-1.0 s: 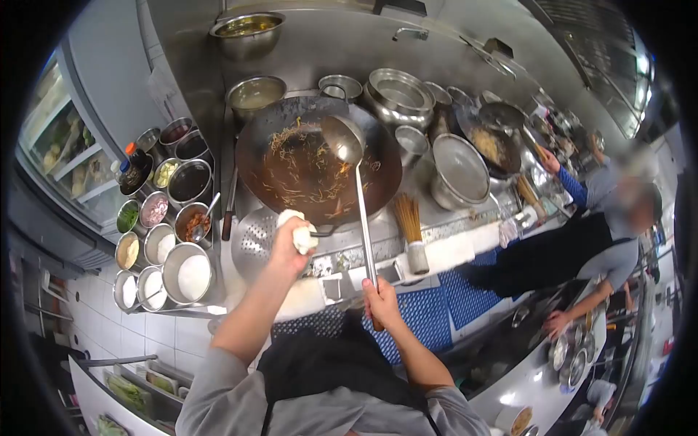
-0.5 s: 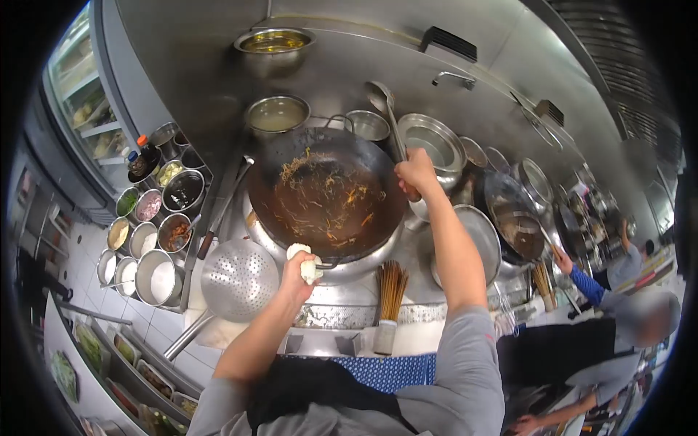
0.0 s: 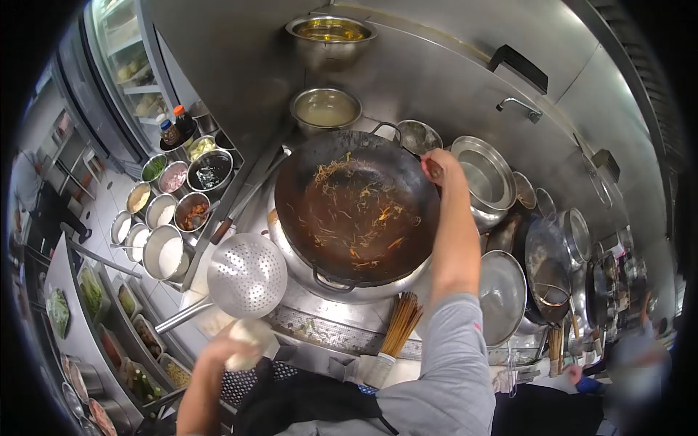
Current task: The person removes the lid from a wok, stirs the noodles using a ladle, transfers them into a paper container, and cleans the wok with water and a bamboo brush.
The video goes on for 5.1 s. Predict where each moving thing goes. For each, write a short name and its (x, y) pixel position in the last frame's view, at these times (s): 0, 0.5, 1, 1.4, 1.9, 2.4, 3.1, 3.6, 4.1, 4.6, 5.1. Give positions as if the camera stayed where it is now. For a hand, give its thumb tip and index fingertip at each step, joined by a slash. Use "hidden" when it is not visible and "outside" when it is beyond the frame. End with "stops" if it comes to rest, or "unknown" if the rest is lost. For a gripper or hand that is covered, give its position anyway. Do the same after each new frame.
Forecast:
long steel ladle with wooden grip: (462, 161) (477, 169) (489, 176) (492, 206) (389, 314) (367, 337) (385, 352) (378, 342) (360, 295) (495, 195) (510, 195)
folded white cloth: (246, 342) (214, 366) (240, 331) (347, 303) (319, 317) (298, 365) hidden hidden (298, 358) (339, 314) (343, 314)
steel swivel faucet: (519, 106) (519, 106) (519, 106) (519, 106) (519, 106) (519, 106) (519, 106) (519, 106) (519, 106) (519, 106) (530, 115)
left hand: (257, 351)/(261, 328) (221, 372)/(224, 355) (254, 344)/(251, 320) (348, 314)/(348, 292) (318, 330)/(334, 308) (298, 380)/(314, 363) (344, 401)/(352, 388) (336, 404)/(343, 391) (295, 373)/(304, 351) (333, 329)/(341, 305) (343, 328)/(346, 306)
right hand: (426, 156)/(429, 156) (421, 162)/(421, 165) (475, 216)/(484, 208) (505, 221)/(503, 225) (378, 343)/(378, 346) (340, 383)/(358, 362) (360, 388)/(373, 378) (351, 394)/(366, 373) (334, 370)/(358, 355) (465, 221)/(466, 221) (493, 215)/(493, 218)

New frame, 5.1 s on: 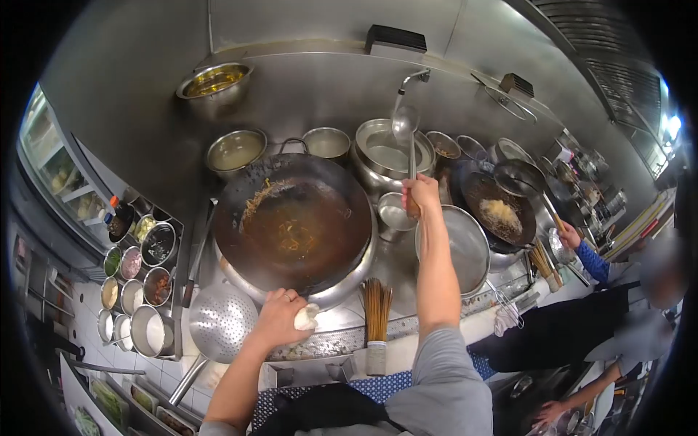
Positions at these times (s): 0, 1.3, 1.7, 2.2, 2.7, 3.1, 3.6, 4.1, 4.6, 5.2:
long steel ladle with wooden grip: (411, 153) (331, 265) (396, 166) (384, 171) (313, 305) (306, 280) (374, 179) (394, 169) (332, 255) (268, 301)
folded white cloth: (306, 317) (189, 387) (223, 424) (229, 353) (255, 271) (233, 311) (192, 394) (176, 396) (251, 301) (243, 295)
perforated steel skimmer: (222, 323) (223, 324) (216, 332) (245, 223) (291, 278) (238, 211) (188, 273) (218, 326) (196, 338) (196, 338)
left hand: (312, 329)/(306, 309) (195, 389)/(184, 372) (219, 423)/(225, 412) (226, 343)/(229, 328) (254, 256)/(265, 270) (235, 317)/(232, 298) (189, 393)/(185, 376) (175, 396)/(173, 380) (233, 281)/(267, 285) (231, 280)/(259, 288)
right hand: (404, 177)/(406, 180) (349, 323)/(359, 293) (393, 196)/(393, 196) (409, 183)/(407, 186) (333, 341)/(334, 335) (311, 349)/(325, 319) (368, 227)/(376, 212) (405, 167)/(407, 172) (365, 265)/(365, 265) (371, 357)/(391, 340)

